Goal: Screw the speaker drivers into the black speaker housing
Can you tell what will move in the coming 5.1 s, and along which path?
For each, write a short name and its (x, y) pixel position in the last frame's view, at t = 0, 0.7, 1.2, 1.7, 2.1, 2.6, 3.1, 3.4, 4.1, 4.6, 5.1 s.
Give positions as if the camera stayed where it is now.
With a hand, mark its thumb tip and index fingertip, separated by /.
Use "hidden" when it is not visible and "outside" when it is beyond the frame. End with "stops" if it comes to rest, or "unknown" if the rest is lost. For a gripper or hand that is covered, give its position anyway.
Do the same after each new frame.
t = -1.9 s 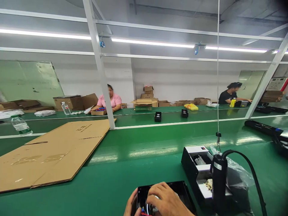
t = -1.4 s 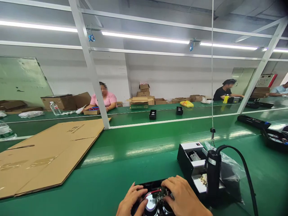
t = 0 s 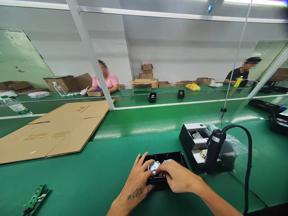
black speaker housing with two drivers: (164, 170) (162, 164) (162, 163) stops
left hand: (146, 184)/(156, 176) (155, 180)/(152, 173) (155, 178)/(150, 172) (155, 178)/(149, 172) (156, 177)/(151, 172) (155, 175)/(150, 171) (154, 175)/(150, 170) (154, 175)/(150, 170) (154, 175)/(149, 170) (156, 176)/(151, 170) (156, 174)/(149, 164)
right hand: (167, 177)/(156, 177) (161, 181)/(158, 170) (157, 178)/(156, 169) (158, 179)/(156, 168) (157, 179)/(156, 169) (157, 177)/(156, 167) (158, 175)/(157, 168) (158, 176)/(157, 167) (158, 175)/(157, 169) (158, 174)/(161, 169) (157, 173)/(160, 166)

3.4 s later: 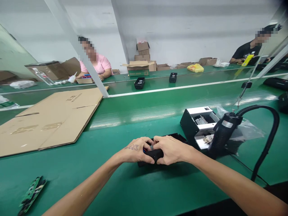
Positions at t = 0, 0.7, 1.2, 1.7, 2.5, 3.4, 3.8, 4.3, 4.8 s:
left hand: (154, 164)/(149, 159) (153, 164)/(148, 159) (155, 165)/(150, 159) (155, 163)/(148, 153) (155, 164)/(145, 151) (155, 164)/(143, 152) (155, 163)/(143, 153) (155, 163)/(146, 157) (155, 166)/(148, 160)
right hand: (157, 164)/(156, 155) (158, 164)/(157, 157) (158, 163)/(161, 157) (156, 162)/(160, 155) (159, 145)/(165, 147) (158, 149)/(161, 149) (154, 165)/(154, 153) (155, 163)/(157, 156) (155, 166)/(156, 155)

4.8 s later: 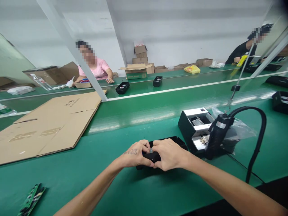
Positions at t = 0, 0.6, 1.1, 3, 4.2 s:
black speaker housing with two drivers: (161, 154) (162, 165) (164, 166) (165, 167) (167, 166)
black electric screwdriver: (218, 136) (217, 139) (275, 129) (221, 171) (221, 168)
left hand: (154, 169)/(147, 163) (158, 179)/(154, 177) (154, 176)/(154, 176) (159, 182)/(158, 181) (167, 184)/(163, 179)
right hand: (154, 168)/(155, 157) (205, 137)/(207, 134) (238, 124)/(247, 121) (182, 171)/(188, 167) (179, 175)/(183, 164)

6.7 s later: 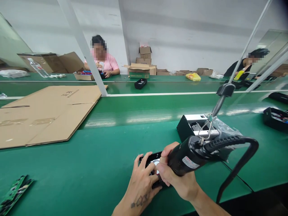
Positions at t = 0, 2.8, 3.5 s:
black electric screwdriver: (185, 157) (259, 140) (226, 166)
left hand: (162, 184)/(161, 178) (155, 177)/(155, 178) (162, 185)/(158, 181)
right hand: (160, 166)/(164, 157) (230, 132)/(238, 134) (192, 167)/(196, 160)

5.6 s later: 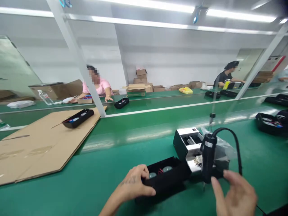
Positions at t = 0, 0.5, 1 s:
black speaker housing with two drivers: (163, 179) (151, 169) (140, 145)
right hand: (210, 179)/(225, 176) (161, 178)/(164, 173) (154, 150)/(152, 154)

